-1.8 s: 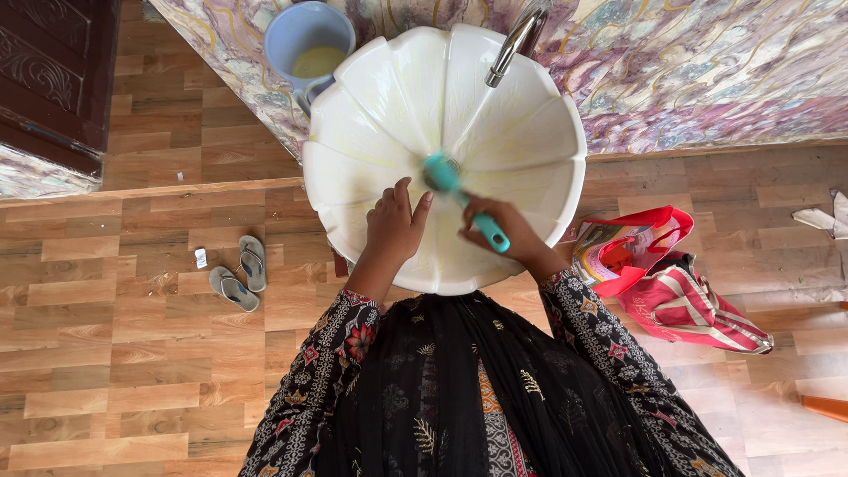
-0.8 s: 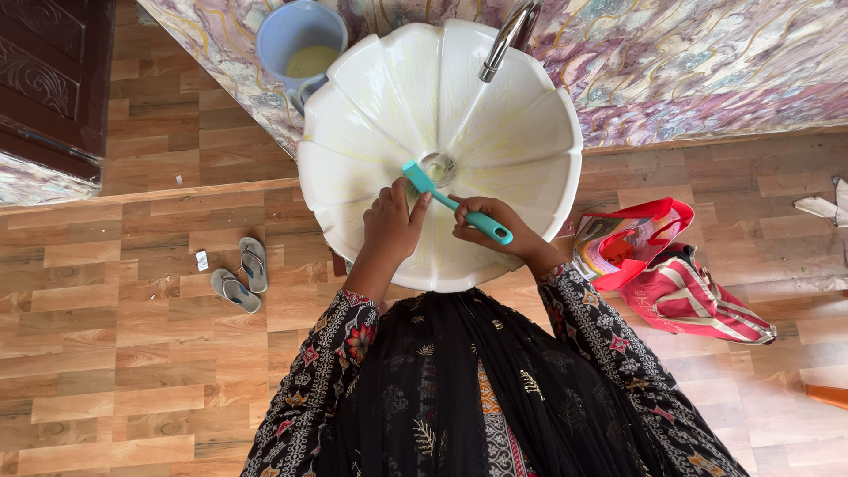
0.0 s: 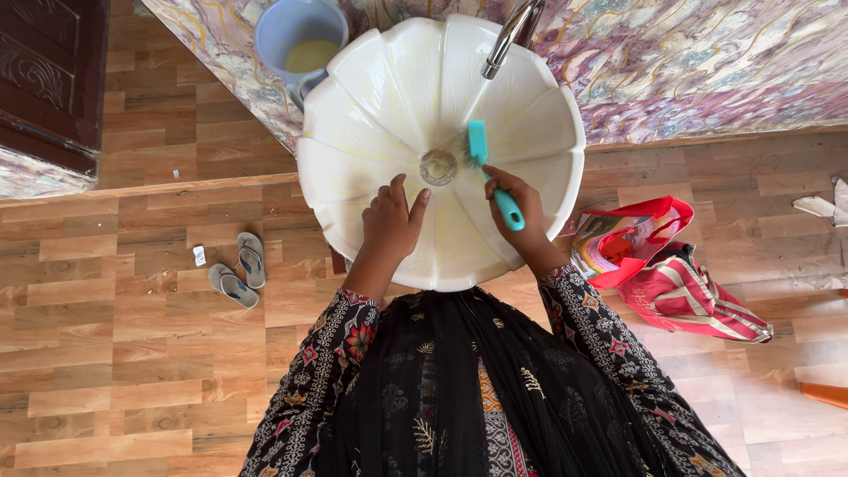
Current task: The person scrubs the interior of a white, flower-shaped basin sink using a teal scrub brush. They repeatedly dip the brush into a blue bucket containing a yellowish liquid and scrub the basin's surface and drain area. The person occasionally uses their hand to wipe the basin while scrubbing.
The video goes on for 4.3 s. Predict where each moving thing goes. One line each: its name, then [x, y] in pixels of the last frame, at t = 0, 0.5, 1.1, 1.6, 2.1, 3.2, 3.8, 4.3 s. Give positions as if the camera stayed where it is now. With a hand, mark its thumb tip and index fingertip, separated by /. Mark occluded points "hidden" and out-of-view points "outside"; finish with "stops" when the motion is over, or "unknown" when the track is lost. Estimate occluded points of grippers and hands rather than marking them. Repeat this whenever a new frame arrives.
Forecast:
teal scrub brush: [490, 176] [470, 181] [486, 138] [496, 149] [498, 162] [489, 164] [452, 187] [425, 209]
left hand: [427, 194]/[401, 177] [427, 192]/[400, 175] [425, 192]/[399, 175] [423, 188]/[400, 174] [418, 185]/[398, 173] [420, 184]/[398, 167] [392, 172]/[382, 158] [384, 167]/[378, 154]
right hand: [494, 195]/[486, 184] [480, 189]/[477, 191] [499, 129]/[494, 119] [509, 150]/[512, 137] [513, 163]/[518, 151] [494, 171]/[502, 160] [457, 199]/[453, 201] [433, 239]/[429, 226]

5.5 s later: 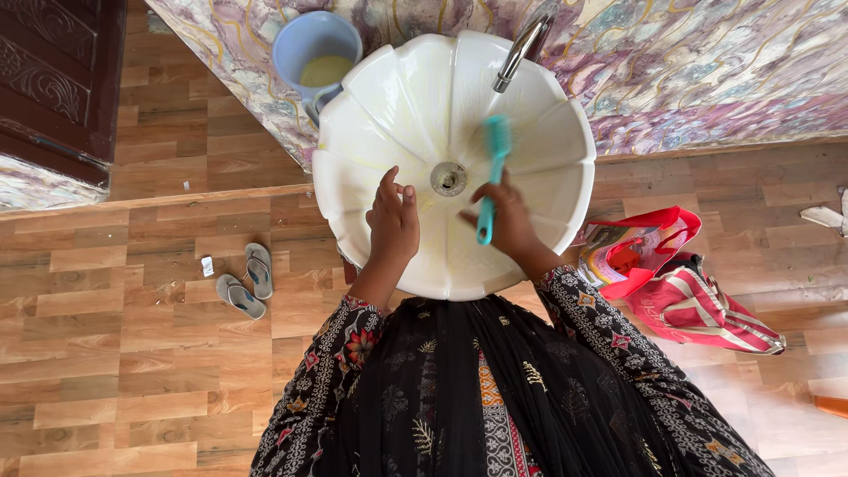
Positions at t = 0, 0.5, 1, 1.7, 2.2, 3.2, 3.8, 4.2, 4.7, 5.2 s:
teal scrub brush: [494, 180] [455, 213] [543, 182] [551, 179] [510, 236] [288, 40] [313, 44] [313, 49] [317, 56] [323, 53]
left hand: [410, 188]/[394, 170] [410, 187]/[394, 170] [414, 188]/[398, 169] [413, 186]/[399, 171] [417, 188]/[402, 172] [313, 38]/[301, 34] [324, 36]/[317, 51] [326, 41]/[317, 46] [330, 53]/[324, 58] [335, 53]/[326, 55]
right hand: [463, 218]/[477, 199] [453, 263]/[460, 239] [513, 222]/[531, 212] [519, 212]/[535, 208] [507, 240]/[507, 241] [510, 229]/[513, 223] stops

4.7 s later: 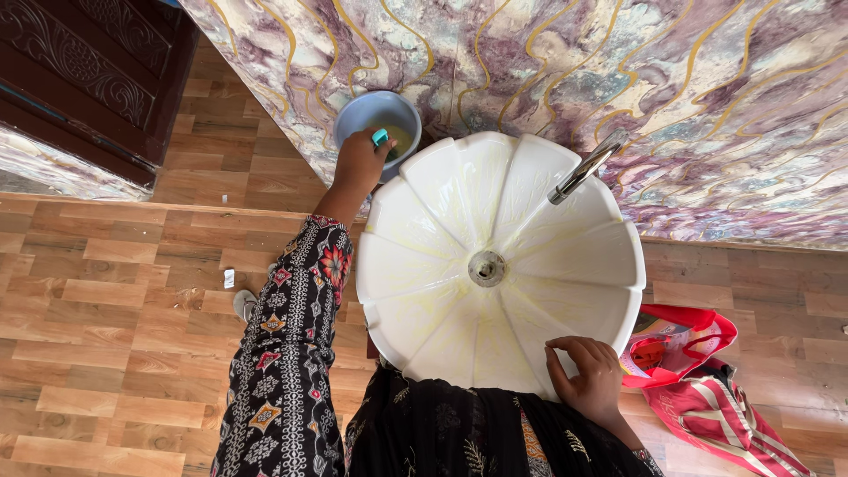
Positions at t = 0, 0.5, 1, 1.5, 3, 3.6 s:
teal scrub brush: [382, 140] [387, 138] [364, 126] [361, 134] [434, 280] [466, 328]
left hand: [395, 140]/[387, 142] [399, 141]/[390, 140] [375, 129]/[369, 122] [370, 141]/[364, 133] [433, 304]/[438, 294] [459, 358]/[454, 355]

